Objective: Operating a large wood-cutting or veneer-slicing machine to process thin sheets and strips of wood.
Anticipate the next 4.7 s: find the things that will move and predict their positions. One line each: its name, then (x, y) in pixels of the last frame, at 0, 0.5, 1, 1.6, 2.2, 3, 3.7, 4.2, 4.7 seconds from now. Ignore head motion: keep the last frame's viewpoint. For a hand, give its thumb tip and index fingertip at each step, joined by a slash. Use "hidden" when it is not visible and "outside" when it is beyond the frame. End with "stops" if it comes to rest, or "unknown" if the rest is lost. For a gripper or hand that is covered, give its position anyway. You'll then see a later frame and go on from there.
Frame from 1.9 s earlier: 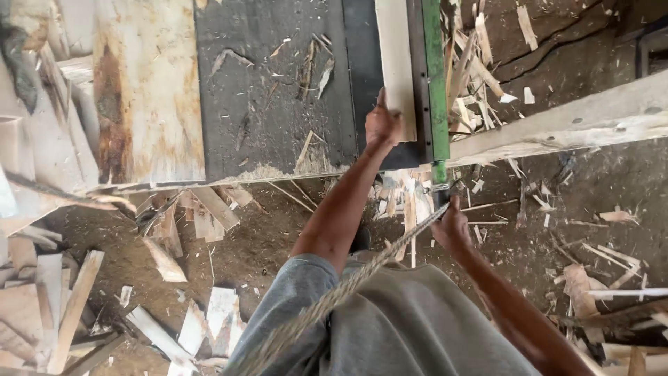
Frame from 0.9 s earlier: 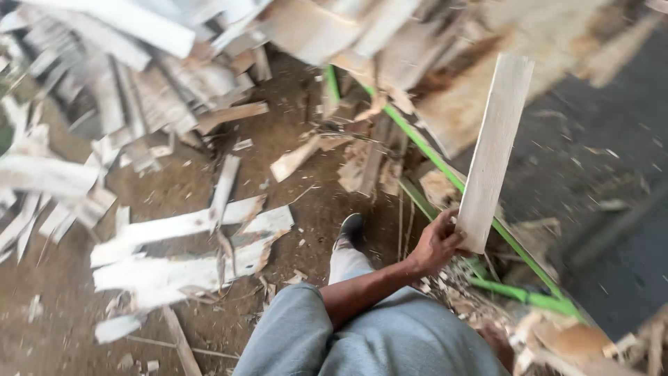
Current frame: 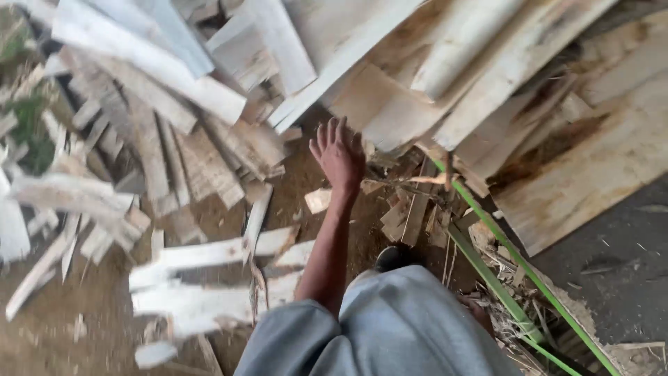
short rectangular veneer strip: (284, 40) (284, 40) (284, 40) (256, 47) (165, 113) stops
large veneer sheet with oval hole: (339, 42) (339, 42) (339, 42) (405, 37) (441, 57) (483, 89) (415, 127) (578, 134) (630, 202)
left hand: (357, 139)/(340, 122) (347, 144)/(306, 139) (293, 140)/(296, 140) (279, 130)/(281, 138) (285, 143)/(285, 148) (335, 198)/(338, 182) (330, 246)/(325, 239) (395, 227)/(392, 222) (428, 263)/(426, 282)
right hand: (455, 310)/(456, 301) (455, 282)/(456, 272) (394, 173)/(400, 151) (381, 134)/(400, 131) (453, 160)/(456, 141) (510, 181)/(508, 172) (496, 219)/(488, 200) outside (653, 335)/outside

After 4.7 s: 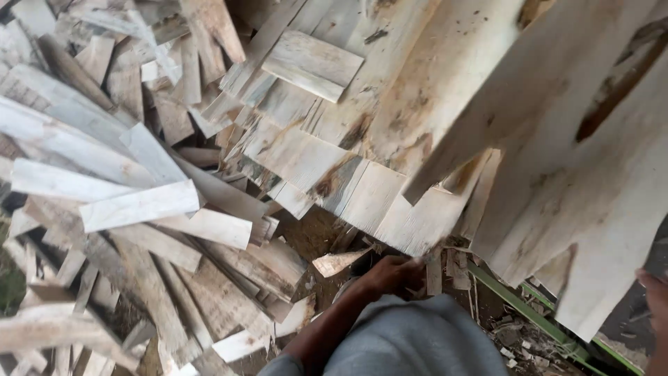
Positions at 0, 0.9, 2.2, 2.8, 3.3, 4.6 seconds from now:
large veneer sheet with oval hole: (579, 157) (602, 166) (624, 88) (587, 84) stops
left hand: (417, 260)/(421, 278) (446, 283)/(442, 282) (557, 294)/(542, 255) outside outside outside
right hand: (636, 271)/(650, 267) (565, 346)/(597, 363) outside outside outside outside

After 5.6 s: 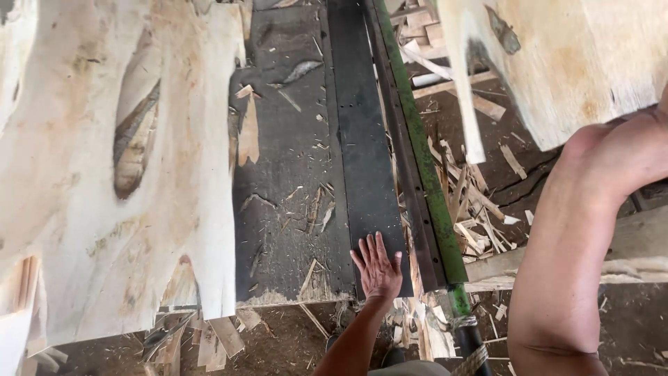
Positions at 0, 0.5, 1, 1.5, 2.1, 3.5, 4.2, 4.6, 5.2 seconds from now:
ragged forked veneer sheet: (564, 63) (372, 152) (324, 205) (266, 235) (262, 253) (255, 235) (277, 238) (309, 236) (328, 239)
left hand: (398, 250)/(375, 233) (307, 203)/(334, 201) (293, 243)/(296, 246) (332, 276)/(298, 251) (277, 304)/(286, 284) (297, 274)/(293, 254) (254, 300)/(234, 292) (259, 296)/(266, 295) (297, 249)/(295, 253)
right hand: outside/(665, 38) (443, 217)/(442, 214) (393, 299)/(399, 300) (449, 261)/(429, 251) (369, 313)/(366, 305) (434, 163)/(466, 158) (329, 295)/(348, 265) (380, 284)/(384, 277) (411, 308)/(420, 286)

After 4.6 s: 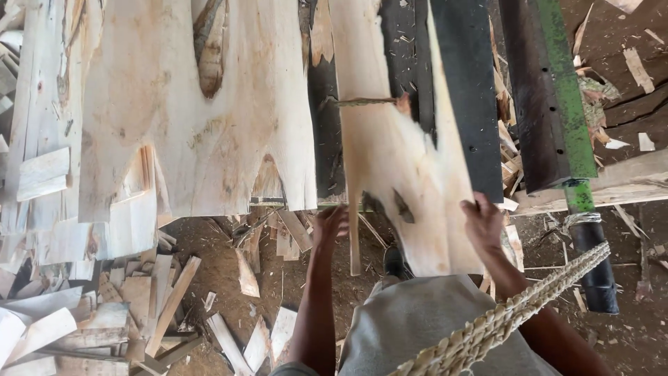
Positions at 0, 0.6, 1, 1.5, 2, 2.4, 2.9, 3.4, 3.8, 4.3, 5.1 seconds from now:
green cutter blade lever with black handle: (558, 99) (558, 99) (558, 99) (558, 99) (558, 99) (558, 99) (558, 99) (558, 99) (558, 99) (558, 99) (556, 74)
ragged forked veneer sheet: (397, 146) (415, 151) (418, 170) (403, 147) (407, 147) (413, 143) (432, 108) (445, 91) (444, 94) (432, 125) (441, 143)
thin brown bark strip: (365, 101) (365, 101) (392, 112) (437, 121) (530, 46) hidden hidden hidden hidden hidden hidden
left hand: (339, 205)/(343, 206) (374, 166)/(371, 169) (381, 172)/(376, 182) (384, 176)/(381, 172) (393, 176)/(388, 172) (399, 167)/(400, 170) (409, 111)/(408, 121) (399, 151)/(381, 134) (407, 194)/(399, 170) (377, 165)/(400, 176) (404, 180)/(402, 171)
right hand: (464, 200)/(467, 195) (498, 224)/(515, 201) (402, 137)/(410, 101) (447, 176)/(439, 171) (478, 34)/(477, 20) (449, 119)/(463, 104) (401, 213)/(422, 146) (463, 173)/(462, 148) (449, 160)/(470, 122) (388, 176)/(399, 153) (558, 261)/(556, 236)

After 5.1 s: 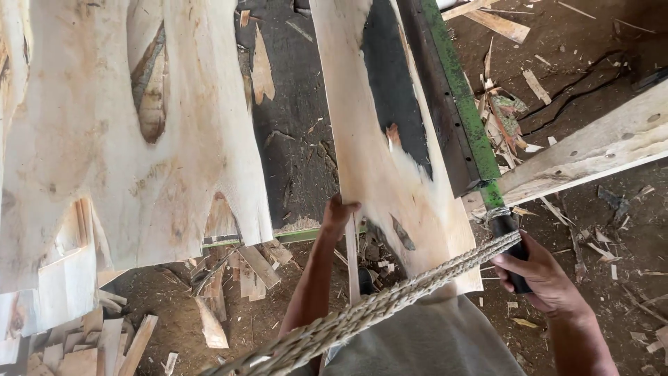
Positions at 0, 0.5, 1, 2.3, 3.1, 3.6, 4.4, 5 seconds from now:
green cutter blade lever with black handle: (456, 99) (458, 98) (446, 109) (441, 120) (434, 94) stops
ragged forked veneer sheet: (386, 167) (400, 166) (402, 152) (389, 154) (378, 163) (336, 146) (330, 138) (316, 104)
two-pronged veneer offcut: hidden hidden hidden hidden (442, 237) (471, 238) (583, 65) (243, 155)
left hand: (359, 205)/(356, 197) (373, 201)/(372, 210) (387, 186)/(386, 192) (384, 176)/(375, 177) (381, 180)/(373, 180) (342, 170)/(334, 164) (346, 198)/(326, 186) (381, 193)/(346, 174)
right hand: (498, 258)/(494, 235) (500, 265)/(498, 223) (497, 253)/(499, 222) (481, 268)/(481, 253) (430, 260)/(440, 263) (488, 263)/(489, 255) (625, 78)/(613, 56) (318, 146)/(296, 133)

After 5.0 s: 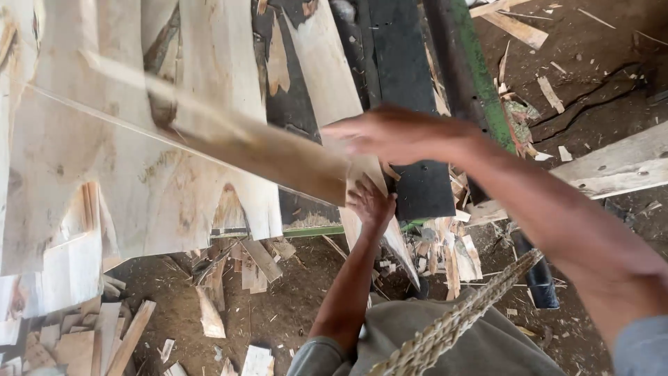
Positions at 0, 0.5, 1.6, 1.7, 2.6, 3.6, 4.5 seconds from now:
green cutter blade lever with black handle: (477, 89) (477, 89) (477, 89) (477, 89) (477, 89) (488, 123) (467, 125)
ragged forked veneer sheet: (334, 99) (344, 128) (404, 142) (410, 141) (375, 130) (301, 169) (297, 162)
left hand: (396, 195)/(360, 174) (358, 176)/(364, 174) (397, 188)/(387, 170) (402, 189)/(399, 178) (385, 144)/(378, 136) (373, 167)/(368, 169) (372, 163)/(369, 164)
right hand: (347, 147)/(323, 132) (551, 167)/(539, 159) (448, 239)/(447, 231) (452, 235)/(452, 232) (473, 215)/(476, 204) (500, 265)/(515, 224) (479, 262)/(494, 234)

